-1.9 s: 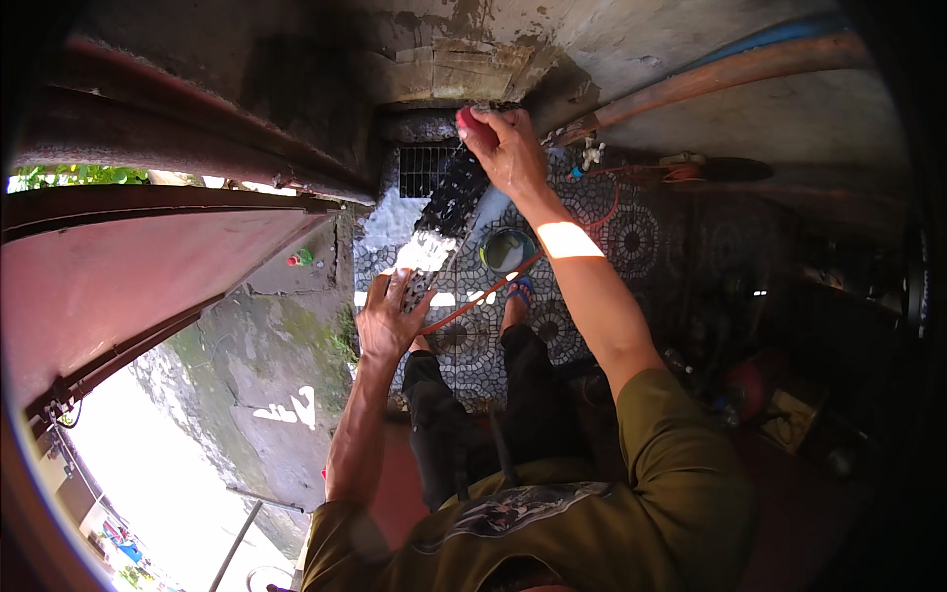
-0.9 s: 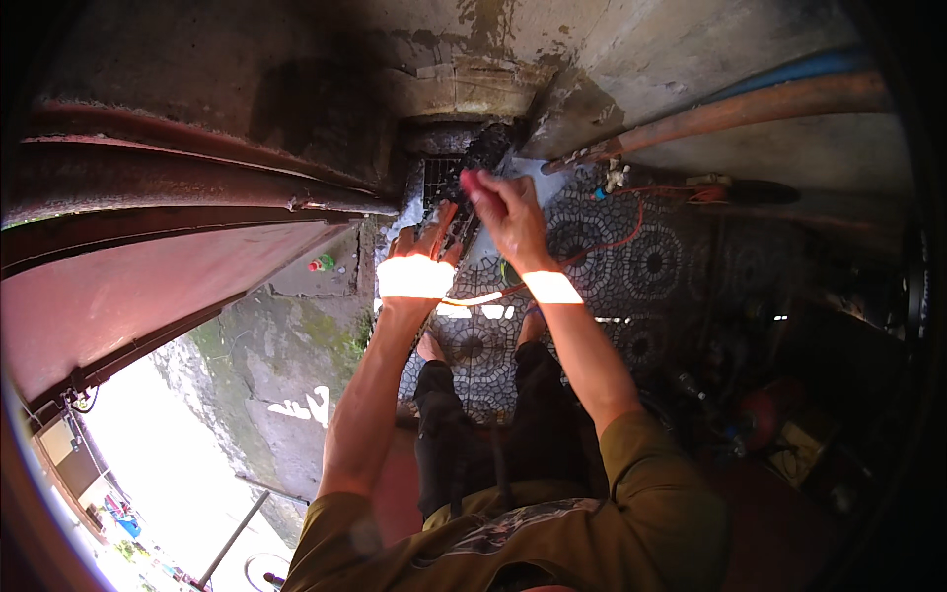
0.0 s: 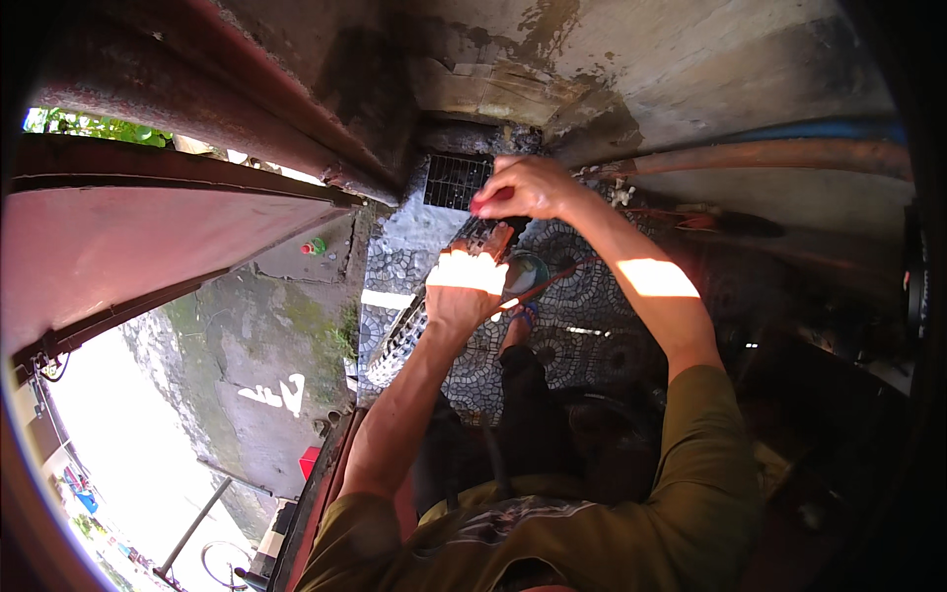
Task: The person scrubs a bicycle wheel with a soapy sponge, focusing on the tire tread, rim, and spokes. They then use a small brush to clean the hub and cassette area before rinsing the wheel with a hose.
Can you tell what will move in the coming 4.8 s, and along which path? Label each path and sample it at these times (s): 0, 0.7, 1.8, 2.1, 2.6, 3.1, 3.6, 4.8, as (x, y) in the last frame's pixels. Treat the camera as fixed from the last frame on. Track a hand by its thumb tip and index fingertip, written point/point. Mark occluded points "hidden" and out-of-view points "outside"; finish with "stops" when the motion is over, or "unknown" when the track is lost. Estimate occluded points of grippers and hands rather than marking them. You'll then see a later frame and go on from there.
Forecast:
red scrub brush: (490, 200) (511, 179) (494, 189) (491, 210) (541, 168) (524, 172) (517, 168) (534, 194)
bicycle wheel with black knobby tire: (462, 260) (468, 260) (465, 235) (468, 235) (476, 240) (487, 233) (479, 240) (471, 276)
left hand: (499, 267)/(492, 239) (496, 261)/(500, 223) (476, 243)/(472, 193) (482, 243)/(477, 191) (488, 249)/(487, 198) (493, 252)/(491, 200) (497, 235)/(491, 200) (475, 319)/(474, 290)
right hand: (489, 220)/(491, 205) (512, 190)/(514, 171) (504, 190)/(512, 174) (497, 215)/(505, 195) (533, 183)/(540, 169) (521, 190)/(529, 176) (515, 180)/(521, 168) (519, 206)/(520, 196)

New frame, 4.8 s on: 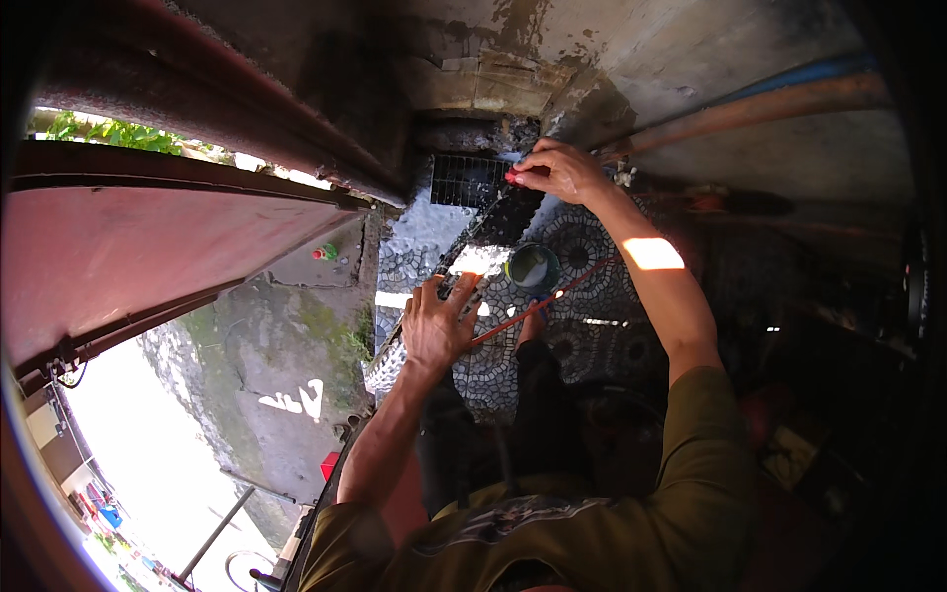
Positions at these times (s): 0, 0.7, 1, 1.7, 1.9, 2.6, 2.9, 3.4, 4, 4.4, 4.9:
red scrub brush: (519, 175) (529, 154) (529, 159) (476, 153) (509, 178) (524, 213) (487, 139) (510, 127) (456, 225) (455, 235) (518, 148)
bicycle wheel with black knobby tire: (466, 262) (468, 234) (464, 221) (454, 222) (457, 219) (464, 216) (461, 223) (451, 240) (453, 257) (455, 262) (460, 245)
left hand: (474, 305)/(470, 275) (463, 269)/(458, 260) (452, 249)/(448, 248) (461, 235)/(454, 184) (464, 225)/(460, 172) (467, 221)/(461, 165) (483, 202)/(478, 169) (430, 282)/(425, 268) (459, 299)/(447, 268) (473, 295)/(463, 277) (460, 279)/(456, 268)
right hand: (506, 188)/(507, 178) (518, 168)/(527, 152) (513, 172)/(524, 156) (469, 166)/(488, 130) (490, 185)/(511, 150) (511, 216)/(528, 185) (485, 149)/(495, 121) (506, 133)/(513, 112) (458, 223)/(457, 202) (463, 239)/(451, 223) (503, 157)/(509, 148)

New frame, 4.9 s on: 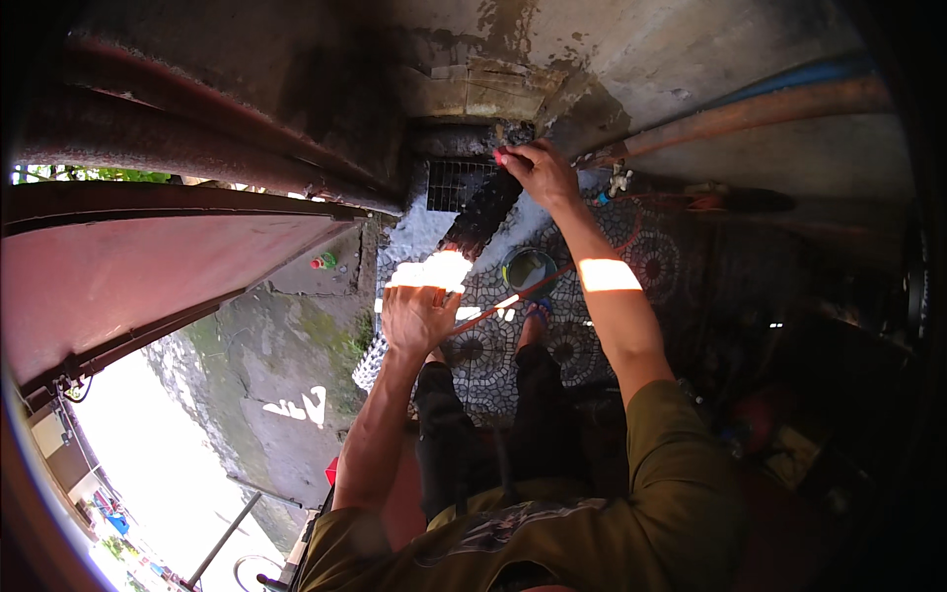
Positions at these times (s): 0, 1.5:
red scrub brush: (505, 157) (464, 159)
bicycle wheel with black knobby tire: (450, 258) (442, 237)
left hand: (452, 291)/(447, 281) (452, 245)/(447, 211)
right hand: (490, 167)/(496, 156) (462, 173)/(469, 154)

